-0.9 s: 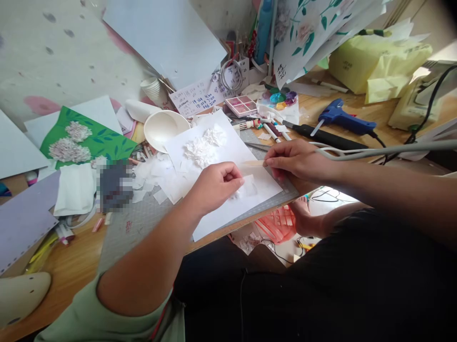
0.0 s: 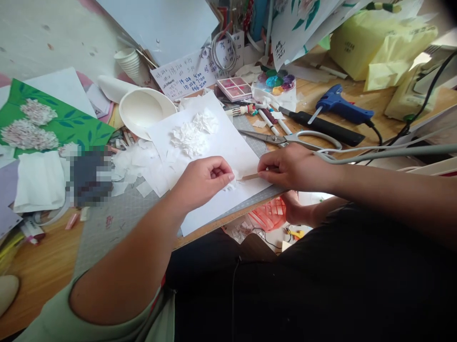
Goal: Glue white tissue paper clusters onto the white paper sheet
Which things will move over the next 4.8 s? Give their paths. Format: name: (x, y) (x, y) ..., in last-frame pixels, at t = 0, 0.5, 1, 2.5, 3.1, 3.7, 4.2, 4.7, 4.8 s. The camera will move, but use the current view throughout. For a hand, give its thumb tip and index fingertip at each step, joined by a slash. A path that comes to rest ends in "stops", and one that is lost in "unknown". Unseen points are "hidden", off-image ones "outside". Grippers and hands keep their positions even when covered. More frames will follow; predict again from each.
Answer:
left hand: (234, 178)/(231, 182) (232, 184)/(233, 184) (233, 185)/(233, 187) (230, 184)/(230, 175) (232, 187)/(233, 176) (234, 189)/(236, 177) (234, 189)/(236, 178) (232, 187)/(235, 175) (231, 185)/(234, 174)
right hand: (262, 175)/(262, 178) (260, 177)/(262, 182) (260, 176)/(261, 181) (257, 175)/(260, 180) (252, 175)/(255, 177) (251, 174)/(248, 178) (249, 175)/(248, 177) (251, 175)/(254, 177) (258, 175)/(258, 177)

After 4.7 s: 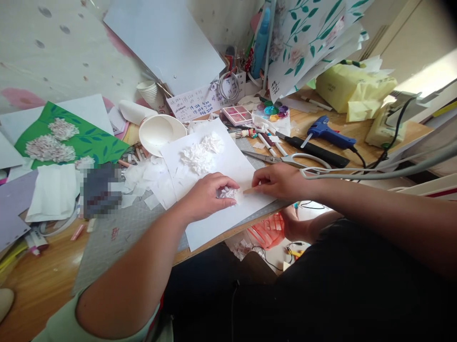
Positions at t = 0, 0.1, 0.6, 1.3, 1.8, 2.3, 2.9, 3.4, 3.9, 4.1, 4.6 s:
right hand: (253, 190)/(255, 192) (259, 190)/(259, 192) (259, 185)/(258, 186) (263, 185)/(263, 187) (263, 186)/(263, 188) (261, 186)/(262, 188) (265, 188)/(264, 191) (267, 190)/(268, 193) (266, 191)/(266, 193) (262, 191)/(261, 192) (259, 192)/(261, 194)

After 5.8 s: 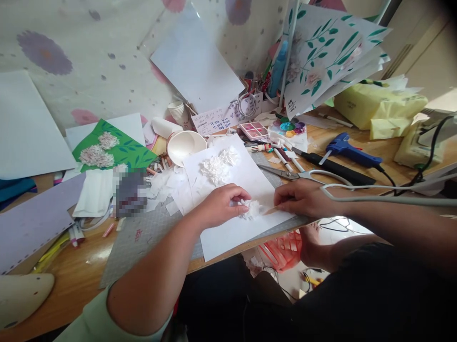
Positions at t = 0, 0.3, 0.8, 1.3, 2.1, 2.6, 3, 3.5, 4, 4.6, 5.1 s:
flat wooden stick: (273, 210) (277, 211) (272, 213) (270, 213) (269, 209) (268, 212) (274, 212) (277, 197) (277, 203) (272, 212) (283, 214)
right hand: (280, 210)/(280, 213) (283, 211)/(283, 213) (279, 211)/(278, 214) (279, 212)/(279, 215) (279, 210)/(278, 212) (278, 210)/(278, 213) (281, 212)/(281, 213) (283, 208)/(280, 208) (276, 215)/(272, 211) (278, 219)/(269, 212) (282, 217)/(277, 214)

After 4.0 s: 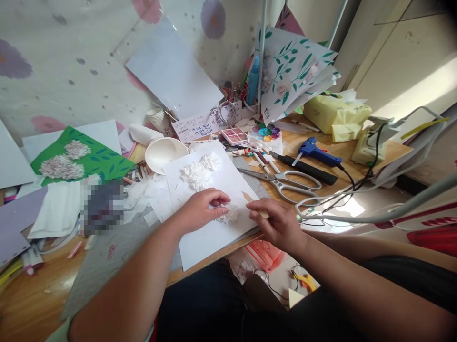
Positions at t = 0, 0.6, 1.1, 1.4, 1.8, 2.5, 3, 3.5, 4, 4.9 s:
flat wooden stick: (253, 203) (249, 212) (259, 213) (252, 216) (255, 218) (247, 217) (250, 214) (244, 211) (247, 209) (243, 213)
left hand: (228, 208)/(230, 203) (228, 209)/(230, 202) (228, 209)/(230, 203) (228, 209)/(230, 204) (228, 209)/(230, 203) (229, 210)/(231, 203) (232, 214)/(233, 204) (232, 217)/(234, 205) stops
right hand: (253, 215)/(249, 211) (255, 219)/(246, 212) (258, 216)/(253, 213) (252, 223)/(244, 216) (261, 226)/(251, 220) (250, 227)/(242, 220) (255, 222)/(249, 219) (247, 215)/(242, 214) (251, 213)/(244, 212) (245, 217)/(240, 215)

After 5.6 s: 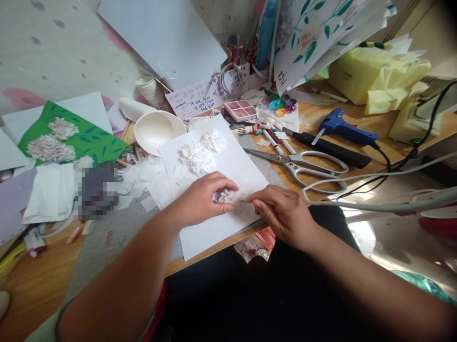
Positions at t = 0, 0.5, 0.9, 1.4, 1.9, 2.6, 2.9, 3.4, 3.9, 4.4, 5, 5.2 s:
flat wooden stick: (251, 200) (260, 201) (267, 201) (262, 153) hidden hidden hidden hidden hidden hidden hidden hidden
left hand: (235, 207)/(238, 192) (224, 202)/(230, 182) (223, 194)/(227, 191) (173, 157)/(175, 154) (157, 157)/(159, 154) (206, 187)/(198, 152) (236, 223)/(244, 198) (230, 208)/(238, 210) (227, 201)/(232, 204) (226, 198)/(219, 197) (187, 176)/(187, 179) (161, 170)/(161, 171)
right hand: (255, 203)/(249, 203) (266, 204)/(256, 204) (272, 207)/(257, 200) (264, 178)/(258, 155) (254, 177)/(243, 169) (254, 182)/(245, 180) (257, 180)/(251, 177) (256, 191)/(246, 188) (256, 200)/(246, 195) (254, 205)/(245, 204) (268, 203)/(257, 195) (269, 217)/(258, 200)

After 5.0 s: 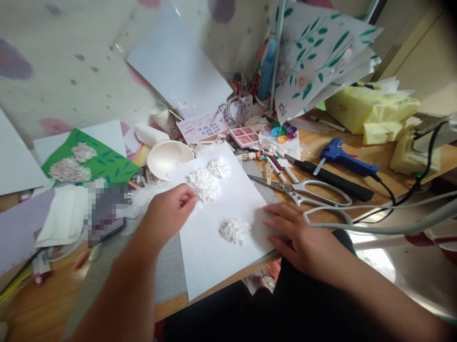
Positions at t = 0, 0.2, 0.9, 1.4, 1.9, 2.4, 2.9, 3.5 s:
white paper sheet with tissue flowers: (221, 216) (221, 216) (221, 216) (215, 217) (215, 212) (204, 220) (203, 193) (234, 164)
left hand: (196, 204)/(195, 206) (171, 195)/(171, 196) (159, 210)/(162, 208) (172, 202)/(179, 197) (179, 196)/(175, 187) (161, 187)/(152, 163) (160, 154)/(157, 130) (226, 213)/(226, 210)
right hand: (275, 237)/(263, 226) (275, 251)/(264, 231) (269, 259)/(263, 238) (267, 263)/(262, 249) (272, 257)/(265, 252) (271, 265)/(261, 247) (271, 145)/(268, 138) (299, 140)/(295, 146)

